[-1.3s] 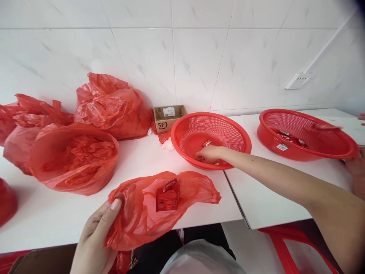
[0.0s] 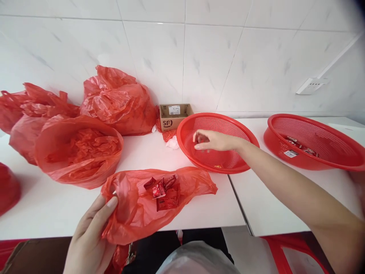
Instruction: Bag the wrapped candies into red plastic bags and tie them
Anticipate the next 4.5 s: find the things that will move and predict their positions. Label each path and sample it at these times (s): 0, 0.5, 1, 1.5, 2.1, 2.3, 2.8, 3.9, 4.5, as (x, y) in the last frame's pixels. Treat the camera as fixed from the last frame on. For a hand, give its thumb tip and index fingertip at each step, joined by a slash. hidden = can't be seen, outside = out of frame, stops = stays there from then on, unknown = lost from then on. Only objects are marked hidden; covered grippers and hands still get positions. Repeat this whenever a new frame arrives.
red plastic bag: (153, 202) (146, 203) (145, 201) (159, 197) (151, 203) (150, 202) (149, 203) (152, 207) (153, 196)
red plastic colander basket: (217, 142) (219, 142) (233, 137) stops
red plastic colander basket: (314, 142) (314, 142) (318, 141) (289, 75) (200, 119) (226, 123) (246, 138) stops
red and gold wrapped candy: (200, 139) (147, 202) (147, 203) (155, 209) (149, 209) (149, 207) (148, 209) hidden hidden
bunch of red and white wrapped candies: (300, 146) (300, 146) (297, 142) (277, 87) (209, 125) (228, 128) (249, 146) stops
left hand: (119, 197)/(117, 186) (112, 196)/(105, 187) (110, 197)/(109, 185) (132, 191)/(125, 183) (119, 201)/(117, 186) (120, 200)/(116, 184) (113, 201)/(110, 189) (122, 138)/(136, 113) (161, 146)/(159, 162)
right hand: (195, 151)/(194, 147) (201, 164)/(201, 158) (287, 147)/(287, 142) (261, 120)/(259, 111) (203, 149)/(191, 147) (223, 149)/(212, 145) (203, 160)/(202, 147) (193, 140)/(187, 136) (166, 171)/(166, 161)

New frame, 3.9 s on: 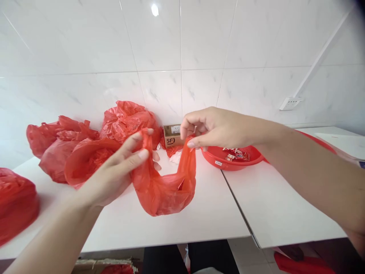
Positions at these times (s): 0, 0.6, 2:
red plastic bag: (165, 190) (164, 191) (169, 210)
left hand: (148, 148)/(153, 133) (169, 155)/(167, 167) (172, 180)/(176, 185)
right hand: (189, 147)/(185, 144) (173, 171)/(172, 164) (160, 160)/(167, 169)

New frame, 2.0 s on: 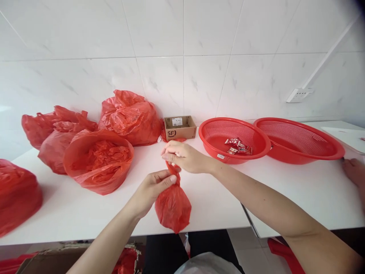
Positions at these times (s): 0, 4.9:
left hand: (175, 173)/(179, 179) (71, 164)/(69, 159)
right hand: (163, 153)/(169, 162) (177, 209)/(175, 215)

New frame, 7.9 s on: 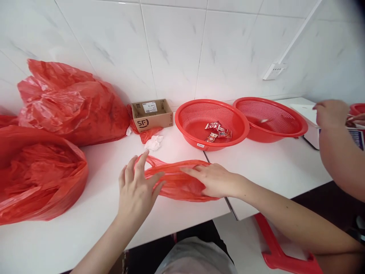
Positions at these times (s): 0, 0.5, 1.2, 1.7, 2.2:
red plastic bag: (181, 183) (196, 192) (185, 192) (178, 189) (171, 186)
long red and white snack packet: hidden (210, 138) (192, 135) (181, 184) (179, 181)
left hand: (161, 180)/(159, 174) (158, 183)/(155, 172) (148, 186)/(143, 179) (152, 188)/(147, 174) (141, 194)/(135, 177)
right hand: (204, 191)/(182, 169) (216, 140)/(205, 136) (190, 147)/(187, 141) (185, 181)/(178, 183) (200, 185)/(180, 166)

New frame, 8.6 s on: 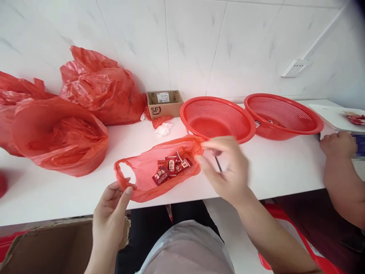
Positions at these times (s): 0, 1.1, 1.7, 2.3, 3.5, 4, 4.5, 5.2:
red plastic bag: (163, 169) (147, 171) (140, 118) (141, 150) (156, 133) (159, 155) (166, 160) (168, 161)
left hand: (130, 186)/(126, 180) (90, 111)/(89, 103) (60, 70)/(49, 30) (146, 94)/(144, 115) (115, 138)/(136, 153) (159, 132)/(162, 132) (163, 152)/(167, 139) (157, 158)/(163, 147)
right hand: (201, 156)/(199, 146) (188, 118)/(181, 117) (179, 59)/(173, 51) (147, 107)/(145, 99) (170, 108)/(177, 118) (143, 107)/(151, 116) (173, 141)/(167, 136) (176, 140)/(171, 134)

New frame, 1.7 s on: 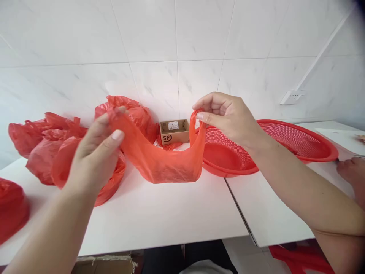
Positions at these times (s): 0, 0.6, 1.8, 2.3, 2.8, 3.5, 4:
red plastic bag: (168, 161) (166, 186) (174, 166) (177, 188) (181, 190) (183, 191) (184, 196)
left hand: (122, 134)/(118, 110) (171, 138)/(167, 154) (144, 176)/(158, 187) (176, 165)/(178, 163) (178, 182)/(181, 168) (172, 188)/(177, 176) (172, 187)/(179, 176)
right hand: (197, 117)/(193, 113) (171, 148)/(170, 142) (184, 141)/(191, 149) (166, 146)/(171, 152) (188, 172)/(181, 165) (189, 170)/(185, 163) (191, 172)/(186, 167)

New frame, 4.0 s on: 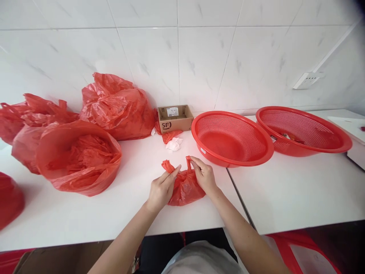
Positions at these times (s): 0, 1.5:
red plastic bag: (184, 187) (180, 196)
left hand: (171, 178)/(179, 167) (176, 165)/(182, 169)
right hand: (192, 163)/(187, 157) (176, 151)/(178, 155)

